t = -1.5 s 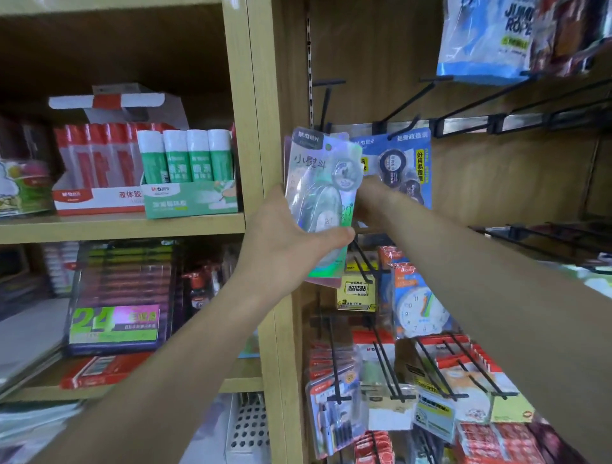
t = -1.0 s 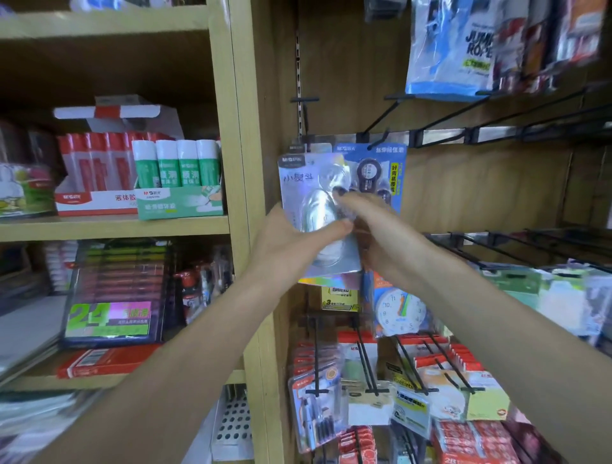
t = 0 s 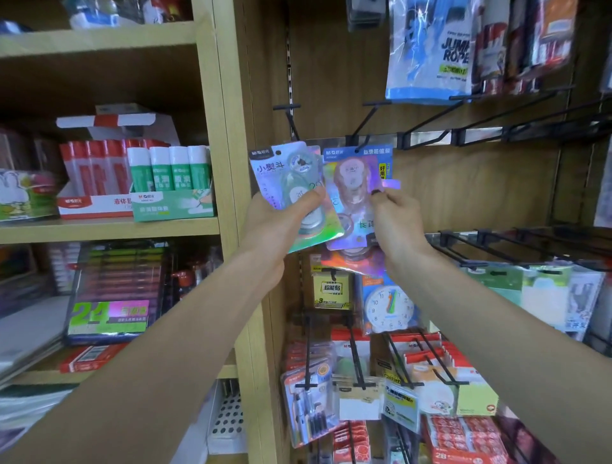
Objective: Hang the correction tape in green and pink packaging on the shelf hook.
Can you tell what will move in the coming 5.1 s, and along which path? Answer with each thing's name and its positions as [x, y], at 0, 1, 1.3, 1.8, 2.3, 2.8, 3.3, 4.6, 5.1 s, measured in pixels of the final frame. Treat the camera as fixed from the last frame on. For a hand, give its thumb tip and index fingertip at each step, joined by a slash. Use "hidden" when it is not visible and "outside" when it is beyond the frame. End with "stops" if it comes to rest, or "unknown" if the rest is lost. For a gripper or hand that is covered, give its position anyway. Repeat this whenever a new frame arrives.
green correction tape pack: [296, 196] [295, 178] [290, 177] [289, 181] [299, 183] [301, 182] [293, 175] [293, 175] hidden
pink correction tape pack: [357, 201] [345, 186] [341, 184] [336, 188] [348, 196] [355, 198] [332, 220] [310, 228] [297, 197]
pink correction tape pack: [354, 255] [338, 236] [334, 235] [329, 237] [342, 241] [356, 250] [370, 272] [364, 226] [345, 235]
left hand: [324, 192]/[310, 185] [305, 169]/[297, 171] [302, 163]/[292, 170] [296, 170]/[270, 155] [300, 190]/[299, 164] [302, 195]/[294, 175] [316, 192]/[295, 189] [313, 248]/[299, 239] [307, 207]/[288, 204]
right hand: [374, 199]/[365, 211] [354, 182]/[337, 182] [349, 180]/[333, 181] [342, 185]/[325, 186] [359, 193]/[349, 190] [364, 192]/[358, 190] [339, 206]/[334, 207] [343, 176]/[343, 195] [324, 192]/[324, 202]

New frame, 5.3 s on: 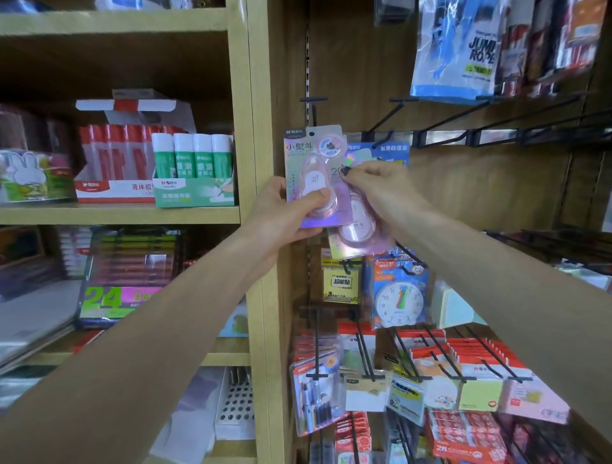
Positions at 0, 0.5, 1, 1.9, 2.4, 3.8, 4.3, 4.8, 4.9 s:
pink correction tape pack: [318, 179] [320, 178] [318, 177] [304, 162] hidden hidden hidden hidden hidden
pink correction tape pack: [359, 216] [355, 214] [350, 217] [340, 188] [323, 177] [317, 175] [314, 178] [317, 183] [317, 183]
left hand: [329, 189]/[308, 188] [328, 182]/[320, 183] [323, 197]/[320, 168] [344, 203]/[321, 185] [322, 187]/[299, 172] [326, 213]/[311, 163] [325, 209]/[316, 164] [303, 276]/[308, 236] [282, 318]/[291, 291]
right hand: [340, 175]/[342, 186] [344, 173]/[343, 182] [342, 181]/[345, 194] [336, 185]/[367, 146] [327, 180]/[338, 153] [327, 178]/[338, 156] [331, 180]/[335, 144] [338, 223]/[333, 194] [322, 261]/[317, 237]

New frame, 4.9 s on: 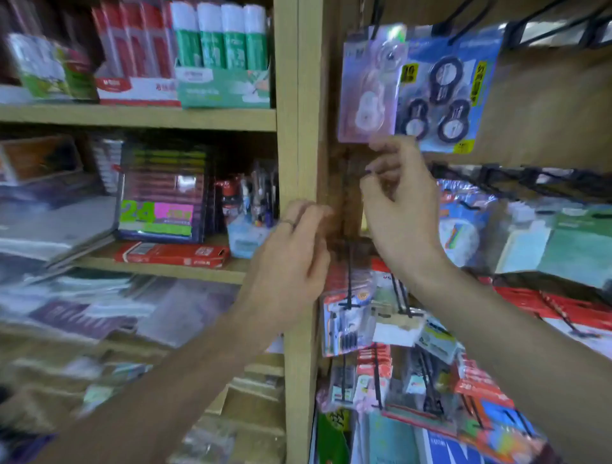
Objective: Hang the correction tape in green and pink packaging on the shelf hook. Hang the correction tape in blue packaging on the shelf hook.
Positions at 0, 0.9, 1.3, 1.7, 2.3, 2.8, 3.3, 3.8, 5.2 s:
blue correction tape value pack: hidden outside outside outside outside outside outside outside [481, 143]
blue correction tape value pack: hidden outside outside outside outside outside outside [363, 419] [388, 166]
blue correction tape value pack: hidden outside outside outside outside outside outside [292, 451] [380, 242]
blue correction tape value pack: hidden outside outside outside outside outside outside [297, 369] hidden
left hand: [319, 244]/[331, 216] outside outside outside outside outside outside outside/[286, 431] [424, 146]/[409, 31]
right hand: [371, 181]/[367, 152] outside outside outside outside outside outside outside [487, 164]/[479, 148]

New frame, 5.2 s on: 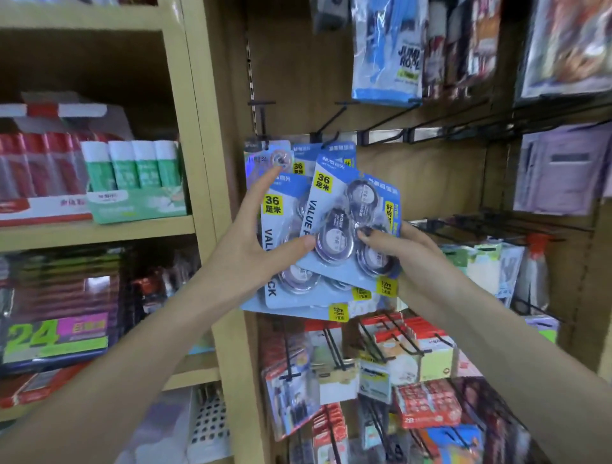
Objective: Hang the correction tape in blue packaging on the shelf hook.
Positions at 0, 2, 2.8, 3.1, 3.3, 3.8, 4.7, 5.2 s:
blue correction tape value pack: [352, 228] [331, 176] [340, 149] hidden hidden hidden hidden hidden
blue correction tape value pack: [295, 251] [324, 227] [355, 200] [366, 179] [371, 177] [370, 173] [350, 177] [337, 182]
blue correction tape value pack: [301, 312] [321, 269] [350, 252] [352, 229] [356, 229] [355, 226] [340, 230] [318, 246]
left hand: [314, 239]/[286, 166] [304, 211]/[310, 194] [336, 189]/[305, 150] [344, 193]/[312, 147] [347, 192]/[315, 146] [349, 185]/[306, 143] [336, 229]/[315, 181] [317, 238]/[292, 208]
right hand: [361, 239]/[356, 225] [335, 193]/[345, 182] [342, 193]/[345, 197] [362, 167]/[369, 176] [364, 165]/[374, 173] [359, 155]/[368, 162] [351, 161]/[363, 174] [339, 169]/[344, 183]

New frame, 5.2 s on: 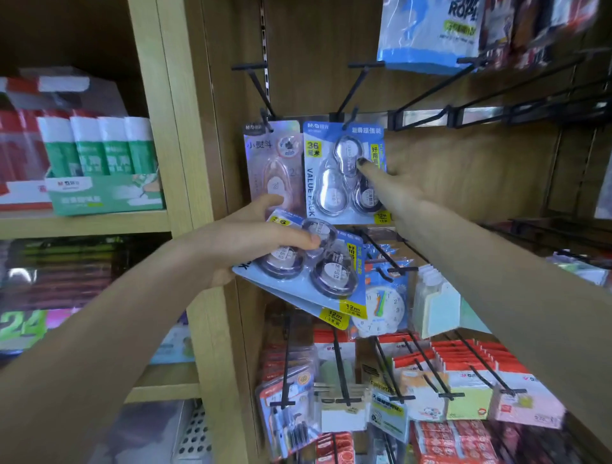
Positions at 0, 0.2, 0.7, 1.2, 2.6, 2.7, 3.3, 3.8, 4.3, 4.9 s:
blue correction tape value pack: [346, 174] [348, 174] [354, 134] [354, 134] hidden hidden hidden hidden hidden hidden
blue correction tape value pack: [308, 263] [291, 272] [318, 223] [353, 209] [365, 170] [366, 171] [349, 174] [347, 158] hidden hidden
blue correction tape value pack: [308, 306] [290, 328] [323, 307] [356, 285] [341, 259] [340, 263] [306, 279] [331, 243] [350, 177] [355, 172]
left hand: [317, 245]/[295, 205] [317, 251]/[294, 199] [336, 218]/[292, 144] [348, 198]/[313, 158] [349, 216]/[336, 192] [348, 232]/[337, 209] [322, 255]/[307, 232] [333, 210]/[314, 176] [341, 153]/[315, 132] [339, 151]/[310, 135]
right hand: [359, 158]/[365, 175] [361, 162]/[367, 174] [379, 158]/[374, 192] [362, 197]/[377, 188] [368, 152]/[381, 152] [367, 151]/[383, 152] [356, 171]/[367, 169] [397, 168]/[408, 185] [378, 154]/[372, 157] [386, 144]/[379, 143]

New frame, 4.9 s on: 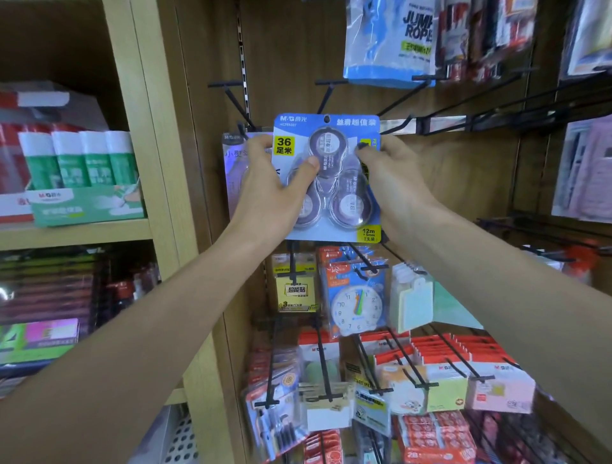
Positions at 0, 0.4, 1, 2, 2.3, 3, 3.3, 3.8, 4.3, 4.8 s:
left hand: [310, 160]/[284, 145] [320, 178]/[286, 145] [310, 185]/[303, 152] outside outside outside outside outside outside outside
right hand: [355, 153]/[348, 151] [355, 156]/[354, 161] [349, 163]/[356, 182] outside outside outside outside outside outside outside

